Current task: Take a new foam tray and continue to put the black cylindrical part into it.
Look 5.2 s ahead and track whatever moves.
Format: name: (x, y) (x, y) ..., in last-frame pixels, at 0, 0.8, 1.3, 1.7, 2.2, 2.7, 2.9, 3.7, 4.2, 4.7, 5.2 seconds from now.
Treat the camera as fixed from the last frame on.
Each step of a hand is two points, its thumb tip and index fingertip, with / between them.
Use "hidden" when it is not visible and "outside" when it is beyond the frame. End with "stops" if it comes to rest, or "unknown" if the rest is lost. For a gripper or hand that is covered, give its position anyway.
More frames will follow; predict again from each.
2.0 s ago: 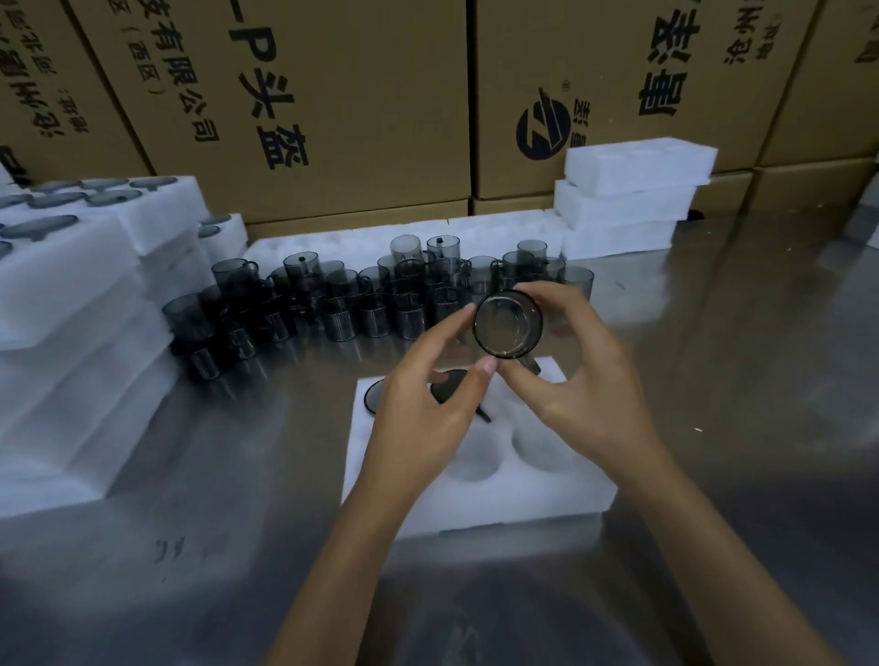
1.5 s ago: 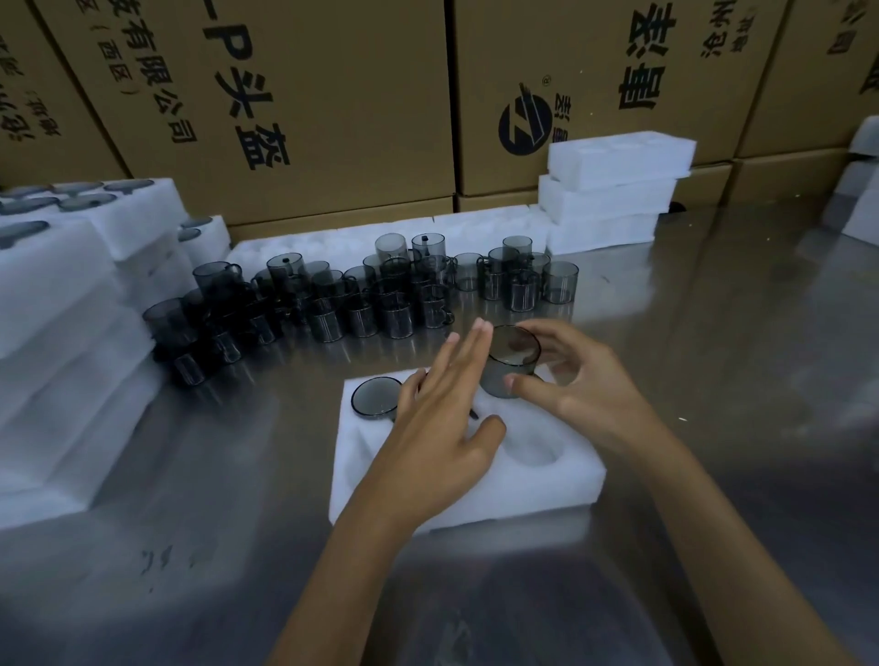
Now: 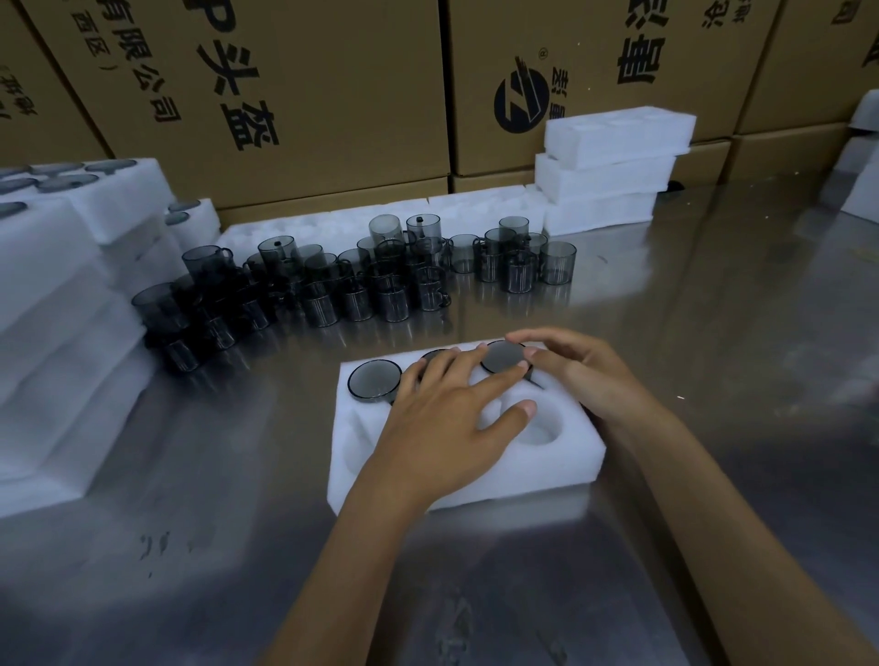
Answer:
white foam tray: (464, 428) (464, 428) (464, 428) (464, 428) (464, 428) (464, 428) (464, 428) (464, 428) (447, 406) (439, 408) (439, 408)
smoky black glass cup: (504, 358) (490, 348) stops
smoky black glass cup: (431, 290) (437, 287) (455, 295) (504, 300) (462, 347) (499, 345) (531, 367) (533, 416) (512, 394) (499, 390) (499, 390)
smoky black glass cup: (394, 301) (394, 301) (394, 301) (394, 301) (394, 301) (394, 301) (394, 301) (394, 301) (394, 301) (397, 300) (411, 268)
left hand: (528, 400)/(528, 357) (425, 312)/(431, 302) (448, 302)/(446, 293) (467, 326)/(481, 315) (418, 332)/(419, 289) (441, 350)/(441, 313) (473, 384)/(490, 322) (513, 414)/(515, 403) (486, 387)/(488, 386) (390, 307)/(392, 289) (426, 295)/(416, 262)
right hand: (527, 350)/(510, 336) (543, 329)/(528, 336) (542, 333)/(529, 333) (527, 322)/(526, 264) (460, 381)/(470, 316) (452, 383)/(476, 325) (491, 407)/(520, 359) (534, 397)/(522, 341) (517, 379)/(505, 338) (552, 317)/(530, 341) (556, 312)/(547, 308)

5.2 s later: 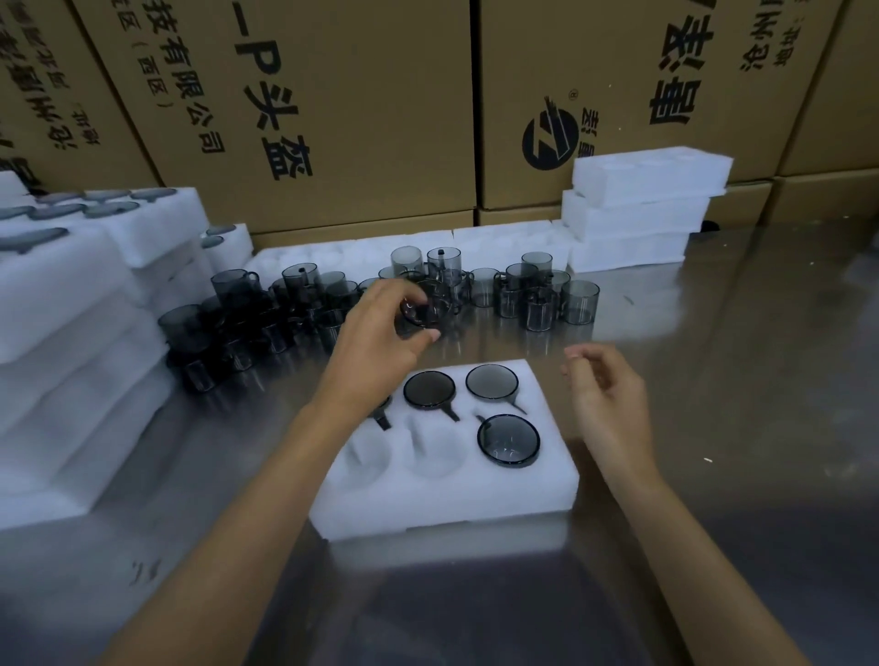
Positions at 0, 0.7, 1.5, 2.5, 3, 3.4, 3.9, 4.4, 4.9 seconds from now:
smoky black glass cup: (423, 305) (447, 390) (438, 435) (431, 445) stops
smoky black glass cup: (369, 331) (369, 331) (369, 331) (366, 331) (373, 349) (317, 361) (309, 395) (295, 416) (274, 461)
left hand: (438, 332)/(429, 298) (482, 434)/(432, 370) (410, 405)/(409, 396) (350, 339)/(352, 316) (375, 357)/(366, 348) (365, 389)/(332, 310) (363, 418)/(305, 337) (376, 447)/(344, 362) (351, 475)/(356, 402)
right hand: (572, 357)/(561, 353) (446, 437)/(454, 352) (424, 469)/(439, 387) (567, 364)/(534, 364) (599, 371)/(564, 373) (495, 354)/(470, 350) (358, 402)/(358, 355) (375, 394)/(354, 371) (326, 465)/(346, 420)

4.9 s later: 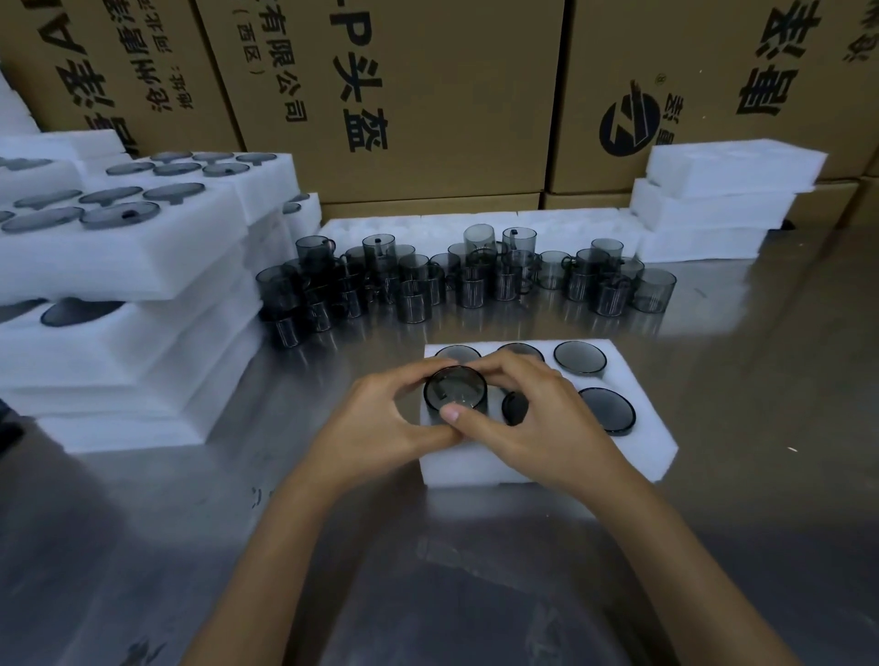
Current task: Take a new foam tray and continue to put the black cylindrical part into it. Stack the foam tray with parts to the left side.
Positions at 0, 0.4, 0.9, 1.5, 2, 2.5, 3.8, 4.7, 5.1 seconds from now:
white foam tray: (545, 416) (545, 416) (545, 416) (539, 418) (507, 413) (343, 423) (276, 426) stops
white foam tray: (735, 166) (735, 166) (735, 166) (735, 166) (735, 166) (735, 166) (735, 166) (750, 136) (787, 156)
smoky black glass cup: (455, 395) (460, 407) (457, 415) (203, 419) stops
left hand: (462, 428)/(466, 362) (451, 431)/(465, 368) (452, 410)/(436, 347) (446, 403)/(420, 345) (417, 411)/(444, 366) (302, 378)/(293, 352) (638, 360)/(638, 356) (637, 306)/(636, 305) (580, 309)/(600, 304)
right hand: (447, 415)/(459, 377) (449, 432)/(469, 391) (459, 406)/(458, 391) (536, 359)/(529, 341) (579, 374)/(579, 391) (436, 426)/(447, 391) (661, 338)/(663, 317) (696, 169)/(710, 151) (700, 183)/(706, 179)

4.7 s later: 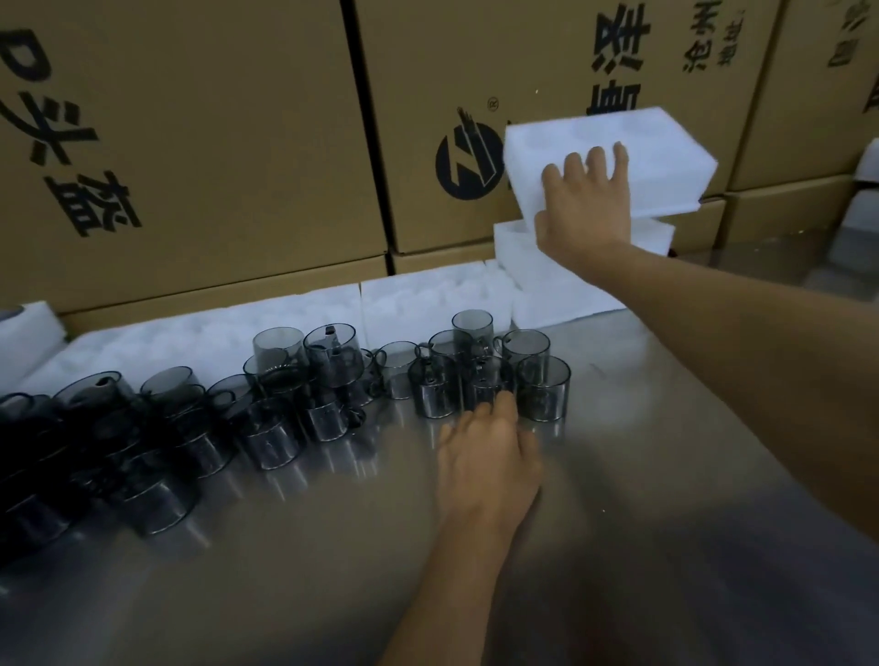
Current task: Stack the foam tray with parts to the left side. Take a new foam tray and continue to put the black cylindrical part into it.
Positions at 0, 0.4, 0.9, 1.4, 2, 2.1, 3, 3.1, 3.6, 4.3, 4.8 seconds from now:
white foam tray: (608, 165) (716, 213) outside outside outside outside outside stops
smoky black glass cup: (543, 389) (543, 389) (543, 389) (543, 389) (548, 405) (548, 420) outside outside outside outside outside
left hand: (517, 422)/(517, 417) (427, 460)/(452, 454) outside/(282, 653) outside/(223, 623) (215, 650)/(232, 578) (220, 649)/(234, 586) outside outside outside outside outside/(226, 653)
right hand: (555, 212)/(566, 187) (541, 271)/(550, 264) outside (408, 575)/(390, 550) (539, 416)/(543, 405) (543, 425)/(553, 426) outside outside outside/(237, 610) outside outside

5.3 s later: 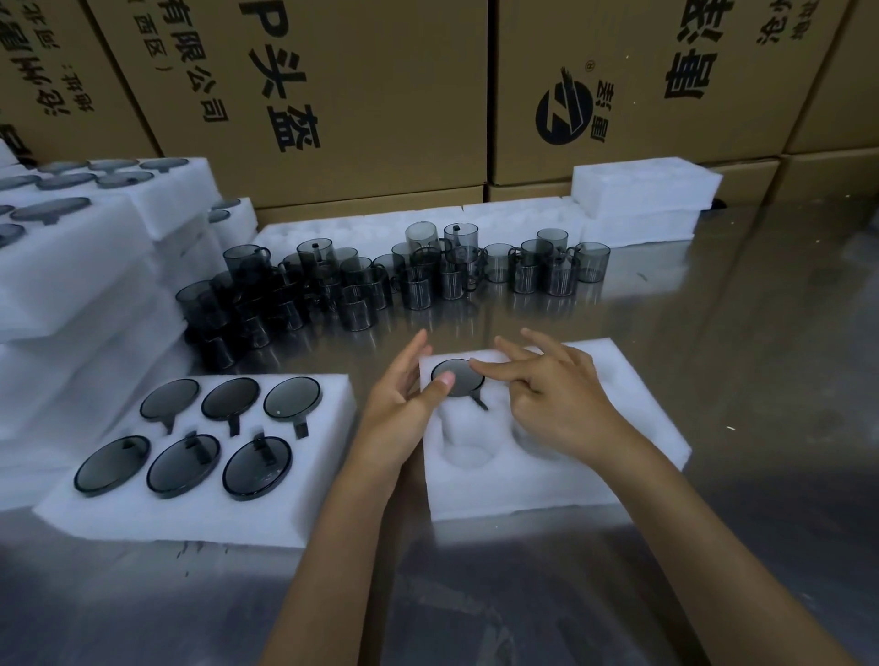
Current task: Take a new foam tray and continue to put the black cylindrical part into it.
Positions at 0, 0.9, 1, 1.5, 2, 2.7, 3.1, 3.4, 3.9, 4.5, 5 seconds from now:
smoky black glass cup: (357, 309) (359, 309) (361, 317) (466, 294) (516, 331) (469, 427) (466, 428) (467, 427) (472, 430) (469, 412) (469, 412)
left hand: (450, 375)/(430, 331) (364, 317)/(355, 321) (368, 322)/(355, 327) (469, 336)/(446, 248) (508, 369)/(493, 293) (452, 387)/(445, 345) (455, 387)/(435, 329) (456, 387)/(434, 336) (457, 404)/(429, 344) (450, 431)/(456, 380) (404, 312)/(421, 273)
right hand: (519, 381)/(466, 357) (512, 357)/(488, 319) (514, 356)/(487, 323) (507, 350)/(509, 289) (503, 368)/(519, 309) (468, 442)/(481, 404) (466, 441)/(466, 406) (472, 445)/(469, 406) (470, 453)/(448, 394) (463, 477)/(465, 387) (447, 413)/(462, 377)

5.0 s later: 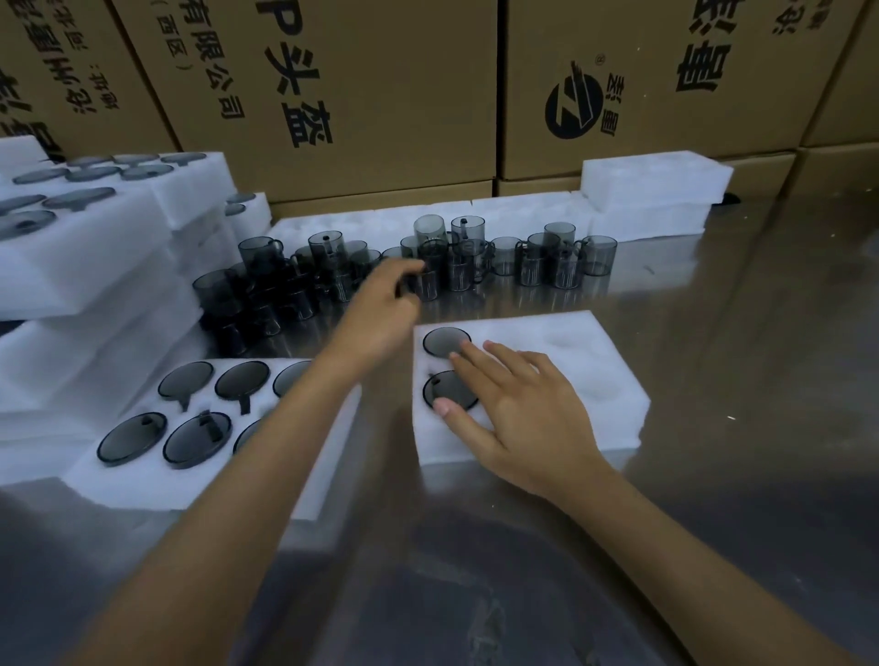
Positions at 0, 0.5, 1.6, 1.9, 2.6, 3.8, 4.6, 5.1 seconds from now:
smoky black glass cup: (327, 249) (329, 248) (510, 327) (515, 334) (526, 370) (518, 388) stops
smoky black glass cup: hidden hidden hidden hidden hidden hidden (346, 285) (480, 267)
left hand: (408, 300)/(425, 263) (337, 270)/(323, 249) (522, 362)/(516, 328) (526, 368)/(502, 297) (535, 378)/(512, 342) (391, 303)/(382, 271) (355, 279)/(351, 282) (479, 271)/(468, 266)
right hand: (446, 396)/(463, 363) (463, 383)/(465, 361) (513, 363)/(531, 306) (515, 368)/(529, 311) (510, 392)/(529, 358) (629, 317)/(607, 319) (627, 319)/(603, 330) (582, 322)/(588, 283)

